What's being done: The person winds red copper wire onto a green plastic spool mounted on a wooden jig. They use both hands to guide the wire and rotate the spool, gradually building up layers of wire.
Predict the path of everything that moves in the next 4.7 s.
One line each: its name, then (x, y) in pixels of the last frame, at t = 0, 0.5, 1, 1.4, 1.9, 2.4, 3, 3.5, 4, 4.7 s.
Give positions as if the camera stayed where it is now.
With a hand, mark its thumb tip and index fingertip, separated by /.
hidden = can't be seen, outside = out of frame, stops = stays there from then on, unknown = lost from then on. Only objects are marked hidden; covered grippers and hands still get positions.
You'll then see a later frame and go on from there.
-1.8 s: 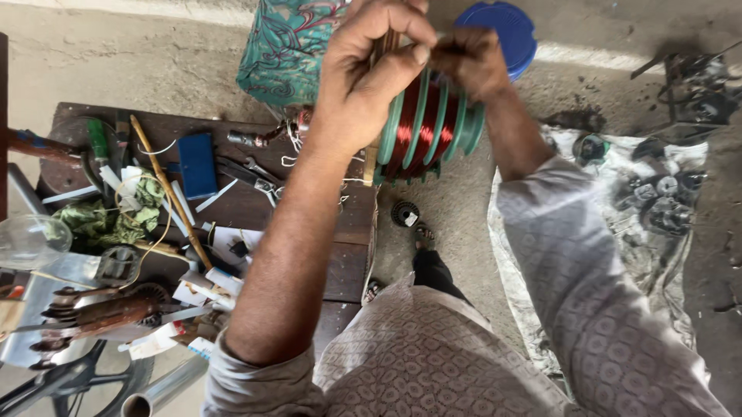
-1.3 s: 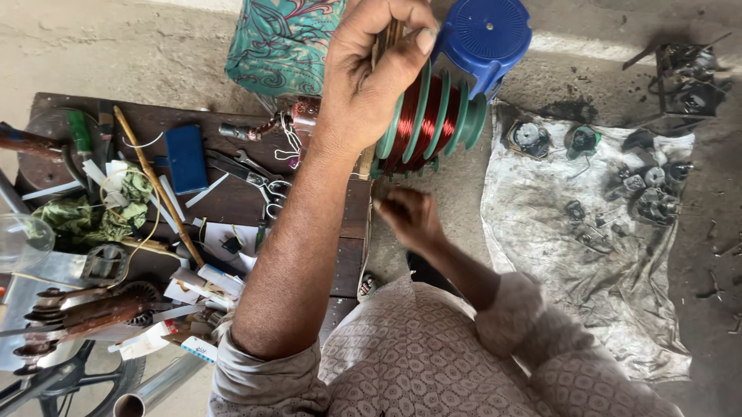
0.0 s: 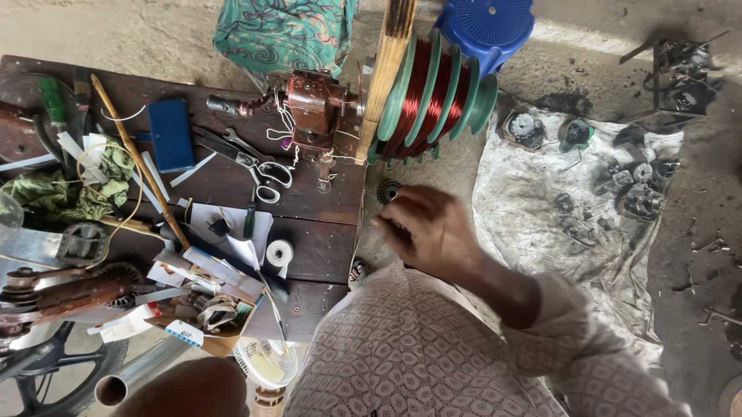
left hand: (301, 295)/(300, 274) (247, 301)/(249, 286) (247, 251)/(241, 251) (292, 195)/(277, 189) (469, 30)/outside outside outside outside (413, 0)/outside (409, 6)/outside

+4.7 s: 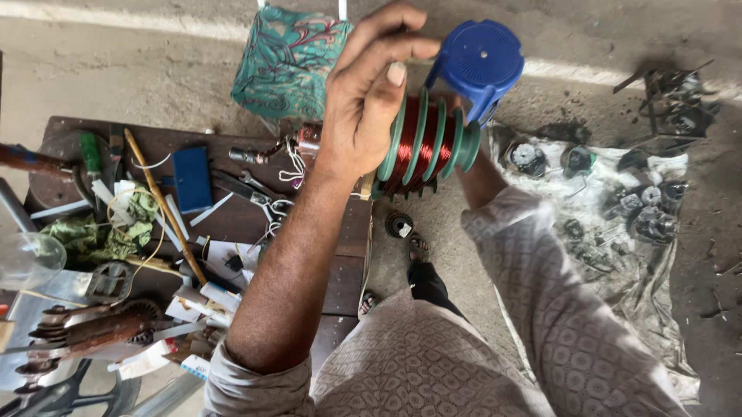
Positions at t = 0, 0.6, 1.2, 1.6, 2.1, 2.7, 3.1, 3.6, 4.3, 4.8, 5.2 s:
right hand: (408, 100)/(420, 108) (405, 211)/(417, 224) (400, 153)/(404, 161) (408, 217)/(418, 225) (405, 79)/(407, 80) (398, 238)/(412, 241) (413, 90)/(429, 96) (401, 231)/(408, 236) (408, 115)/(418, 122) (379, 240)/(386, 245) (426, 115)/(465, 107)

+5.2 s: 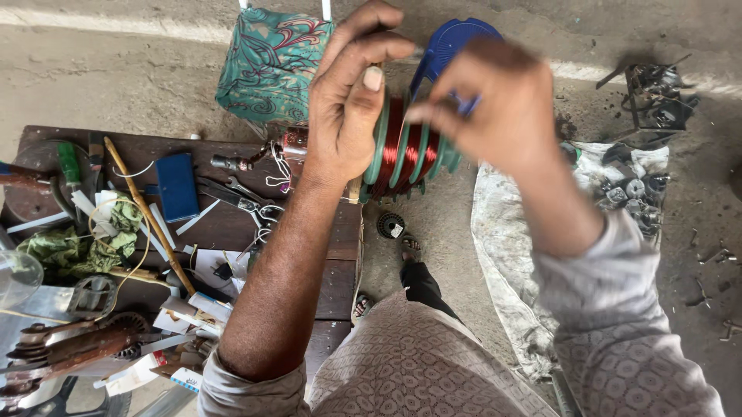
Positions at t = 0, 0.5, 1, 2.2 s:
right hand: (414, 115)/(453, 107) (377, 206)/(382, 213) (416, 100)/(447, 96) (416, 102)/(422, 95)

